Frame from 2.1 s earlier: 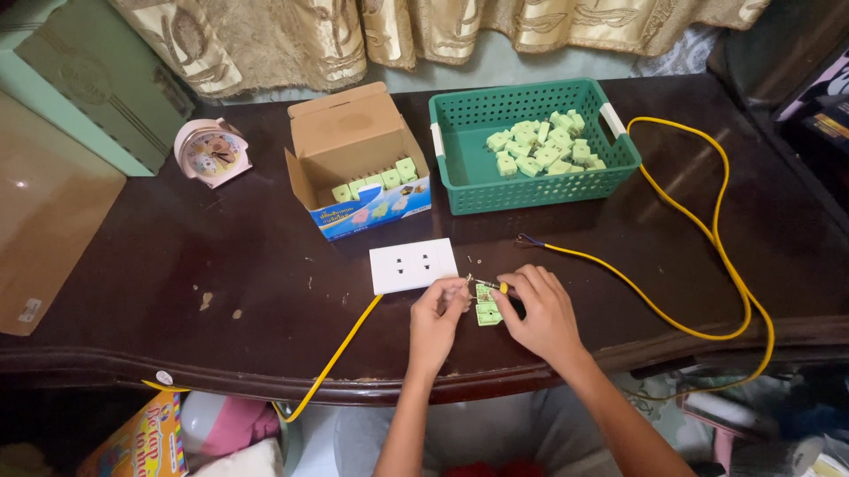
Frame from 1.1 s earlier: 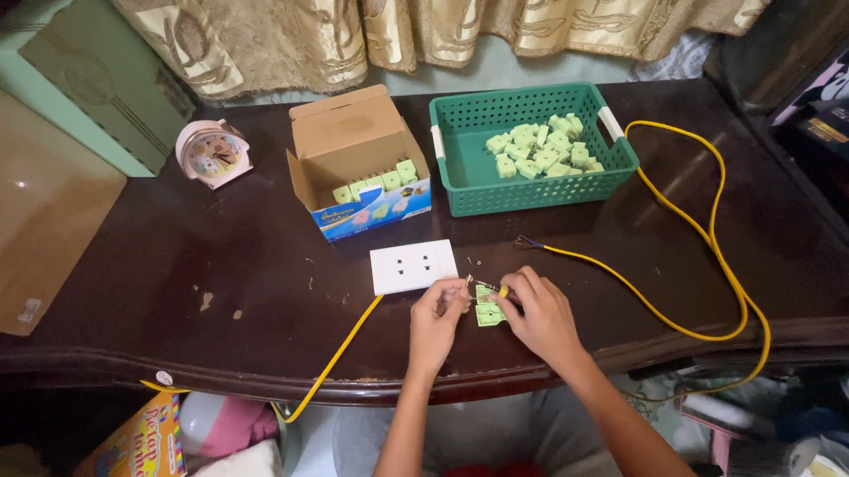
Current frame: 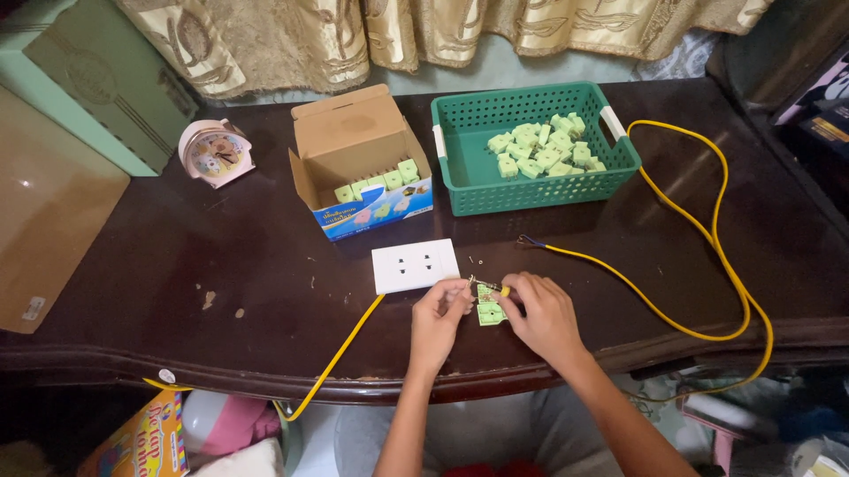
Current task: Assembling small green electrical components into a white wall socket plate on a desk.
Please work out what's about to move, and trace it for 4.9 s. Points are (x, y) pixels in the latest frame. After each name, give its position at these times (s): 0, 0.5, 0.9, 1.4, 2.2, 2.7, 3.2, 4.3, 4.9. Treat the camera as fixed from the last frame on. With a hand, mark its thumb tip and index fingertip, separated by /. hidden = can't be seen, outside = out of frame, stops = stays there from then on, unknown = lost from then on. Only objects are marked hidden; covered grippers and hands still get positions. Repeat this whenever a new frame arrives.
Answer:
small metal plug prong: (476, 299) (476, 299) (476, 299) (476, 299) (476, 299) (475, 298) (475, 297) (475, 271) (476, 273)
left hand: (466, 295)/(469, 284) (465, 296)/(469, 284) (465, 296)/(469, 284) (466, 294)/(469, 284) (453, 291)/(454, 287) (476, 294)/(470, 296) (475, 294)/(471, 302) (471, 282)/(470, 271) (474, 284)/(472, 274)

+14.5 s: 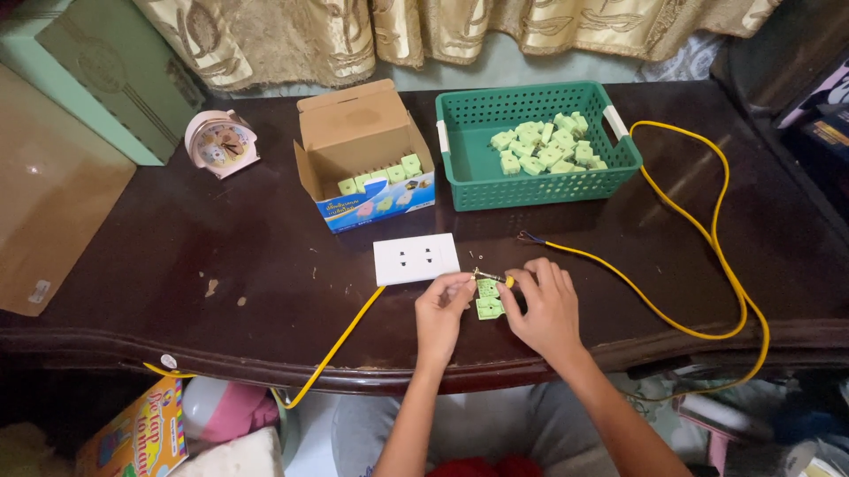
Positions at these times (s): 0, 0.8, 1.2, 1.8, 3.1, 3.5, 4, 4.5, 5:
screwdriver with yellow and dark red handle: (512, 282) (513, 280) (515, 282) (514, 282) (514, 283) (510, 287) (518, 278) (581, 239) (580, 237)
left hand: (474, 285)/(471, 276) (475, 285)/(473, 275) (474, 285)/(473, 276) (475, 285)/(472, 276) (475, 286)/(474, 275) (476, 287)/(475, 276) (473, 285)/(472, 274) (466, 283)/(466, 277) (455, 283)/(453, 274)
right hand: (501, 285)/(511, 278) (499, 286)/(509, 276) (504, 286)/(511, 277) (502, 287)/(512, 276) (502, 285)/(510, 277) (502, 289)/(508, 281) (507, 283)/(520, 275) (573, 244)/(585, 238) (564, 243)/(566, 233)

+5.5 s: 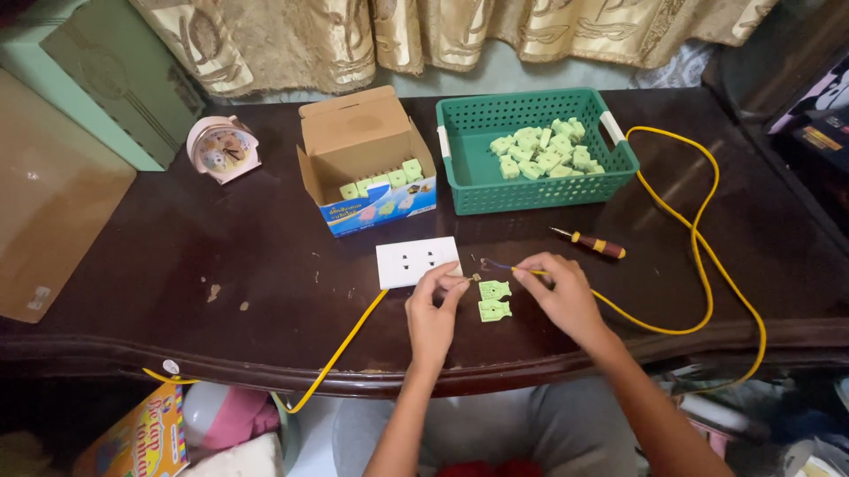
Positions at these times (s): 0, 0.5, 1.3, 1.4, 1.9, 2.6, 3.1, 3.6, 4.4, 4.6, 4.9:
small metal plug prong: (472, 278) (475, 277) (473, 281) (473, 281) (481, 298) (468, 296) (471, 297) (476, 298) (481, 289) stops
left hand: (466, 284)/(459, 264) (471, 284)/(465, 267) (470, 288)/(471, 285) (471, 287)/(470, 285) (478, 300)/(484, 298) (451, 295)/(443, 289) (458, 294)/(454, 295) (467, 296)/(473, 284) (469, 289)/(477, 292) stops
right hand: (518, 275)/(520, 268) (502, 282)/(505, 277) (514, 283)/(514, 281) (512, 285)/(513, 281) (521, 290)/(516, 287) (517, 293)/(515, 289) (521, 295)/(517, 292) (513, 304)/(509, 304) (520, 295)/(522, 293) stops

